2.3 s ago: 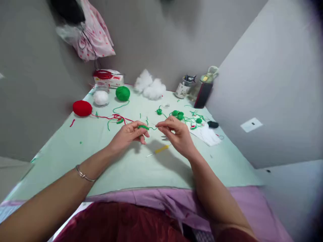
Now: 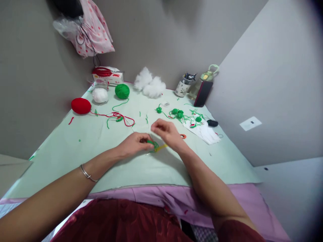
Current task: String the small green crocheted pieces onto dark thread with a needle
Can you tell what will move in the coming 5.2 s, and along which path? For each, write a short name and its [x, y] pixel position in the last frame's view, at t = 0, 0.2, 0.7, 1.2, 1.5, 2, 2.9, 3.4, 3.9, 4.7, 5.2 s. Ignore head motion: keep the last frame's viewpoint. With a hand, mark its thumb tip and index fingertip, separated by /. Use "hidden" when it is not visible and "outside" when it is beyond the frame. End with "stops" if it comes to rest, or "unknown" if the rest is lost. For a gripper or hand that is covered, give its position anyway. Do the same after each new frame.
small green crocheted piece: [151, 143] [151, 141] [148, 138] [148, 137] [151, 145] [151, 142] [147, 133] [143, 127] [142, 127] [142, 128] [127, 127]
orange thread snips: [182, 136] [182, 136] [182, 136] [182, 136] [182, 136] [182, 136] [182, 136] [176, 132] [154, 131] [153, 129] [157, 160]
thin metal sewing needle: [151, 130] [161, 120] [146, 132] [152, 130] [154, 124] [164, 115] hidden hidden hidden hidden hidden
left hand: [155, 148]/[154, 148] [156, 145]/[154, 148] [153, 141]/[154, 141] [154, 142]/[152, 145] [156, 148]/[152, 150] [156, 147]/[153, 150] [151, 136]/[149, 134] [148, 129]/[146, 128] [148, 130]/[146, 128] [149, 130]/[147, 129] [130, 117]/[133, 115]
right hand: [153, 126]/[154, 129] [163, 115]/[160, 121] [146, 131]/[149, 134] [149, 126]/[153, 129] [153, 118]/[157, 123] [162, 114]/[167, 120] [172, 125]/[172, 124] [174, 131]/[174, 136] [153, 133]/[152, 138] [153, 130]/[153, 136] [157, 131]/[159, 135]

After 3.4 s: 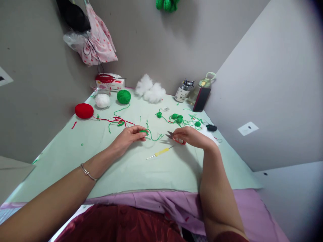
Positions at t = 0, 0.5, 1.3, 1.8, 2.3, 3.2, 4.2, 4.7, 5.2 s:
small green crocheted piece: [144, 132] [143, 132] [144, 133] [129, 132] [114, 131] stops
small green crocheted piece: [192, 129] [192, 129] [192, 129] [192, 129] [192, 129] [193, 128] [150, 133] stops
orange thread snips: [176, 137] [155, 136] [154, 133] [157, 164] stops
left hand: [149, 133]/[147, 132] [149, 134]/[147, 133] [149, 135]/[148, 133] [132, 121]/[134, 120] [149, 135]/[148, 126] [153, 142]/[153, 142] [151, 134]/[147, 134] [150, 135]/[149, 130] [150, 136]/[149, 136]
right hand: [174, 135]/[174, 140] [154, 138]/[153, 142] [154, 135]/[154, 140] [157, 135]/[159, 139] [151, 134]/[151, 135] [193, 131]/[194, 130] [151, 136]/[153, 134] [150, 136]/[153, 136] [150, 138]/[151, 137]

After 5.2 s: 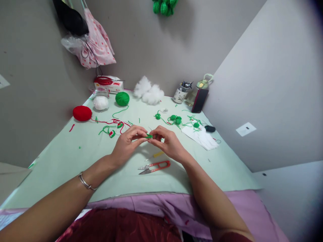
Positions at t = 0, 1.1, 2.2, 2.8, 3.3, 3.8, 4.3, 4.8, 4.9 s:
small green crocheted piece: [149, 136] [146, 137] [148, 140] [145, 137] [142, 134] [142, 132] [144, 133] [146, 136] [145, 136]
thin metal sewing needle: hidden [153, 132] [151, 137] [158, 130] [164, 123] [157, 127] [151, 131] hidden hidden
left hand: [148, 138]/[147, 139] [150, 140]/[147, 138] [150, 141]/[151, 141] [149, 137]/[146, 138] [147, 135]/[144, 134] [144, 132]/[142, 132] [147, 135]/[144, 133] [148, 139]/[145, 136] [148, 139]/[146, 135]
right hand: [148, 140]/[149, 139] [157, 134]/[155, 133] [154, 138]/[151, 138] [151, 139]/[143, 141] [165, 125]/[165, 128] [184, 119]/[183, 124] [156, 133]/[151, 132] [149, 139]/[147, 138] [150, 139]/[147, 138]

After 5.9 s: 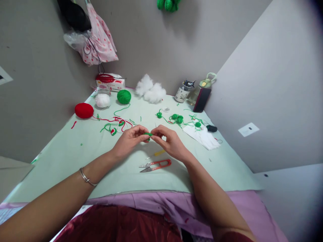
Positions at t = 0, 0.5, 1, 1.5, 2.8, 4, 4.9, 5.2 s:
small green crocheted piece: [148, 134] [147, 135] [148, 136] [148, 137] [147, 140] [149, 137] stops
thin metal sewing needle: hidden [162, 126] [156, 133] [154, 135] hidden [156, 134] [155, 135] [155, 136]
left hand: [151, 136]/[149, 135] [151, 136]/[149, 134] [151, 137]/[150, 137] [150, 139]/[151, 138] [152, 141]/[148, 141] [151, 138]/[151, 138] stops
right hand: [152, 136]/[151, 137] [164, 127]/[162, 128] [160, 131]/[156, 134] [158, 133]/[154, 136] [154, 131]/[154, 138] [161, 132]/[157, 135] stops

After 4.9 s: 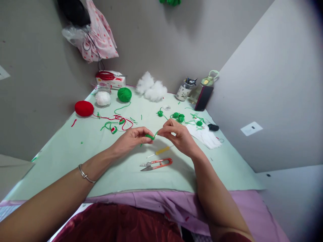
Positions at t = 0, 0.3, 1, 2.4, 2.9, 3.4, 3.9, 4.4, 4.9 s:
thin metal sewing needle: [156, 134] [156, 135] [155, 135] [151, 137] [181, 113] [158, 134] [158, 136] [155, 136] [163, 129]
right hand: [161, 133]/[158, 135] [162, 133]/[157, 136] [158, 135]/[155, 135] [154, 136]/[152, 138] [181, 116]/[180, 118] [163, 130]/[159, 134] [162, 131]/[158, 135] [158, 134]/[154, 136] [152, 137]/[148, 138]

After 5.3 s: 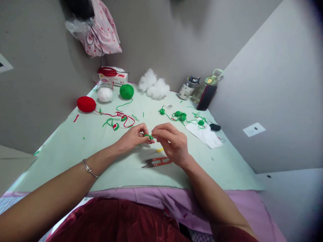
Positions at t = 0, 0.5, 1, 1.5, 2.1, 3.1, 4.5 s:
thin metal sewing needle: [173, 121] [183, 113] [158, 132] [160, 133] [156, 130] [161, 129] [160, 135]
left hand: [155, 139]/[148, 135] [155, 137]/[150, 135] [155, 135]/[154, 133] [155, 136]/[155, 135] [155, 133]/[152, 132] [154, 140]/[148, 137] [155, 137]/[156, 136]
right hand: [159, 134]/[152, 138] [188, 110]/[186, 115] [164, 130]/[161, 132] [163, 130]/[160, 133] [160, 130]/[156, 129] [161, 129]/[162, 130] [163, 131]/[161, 134]

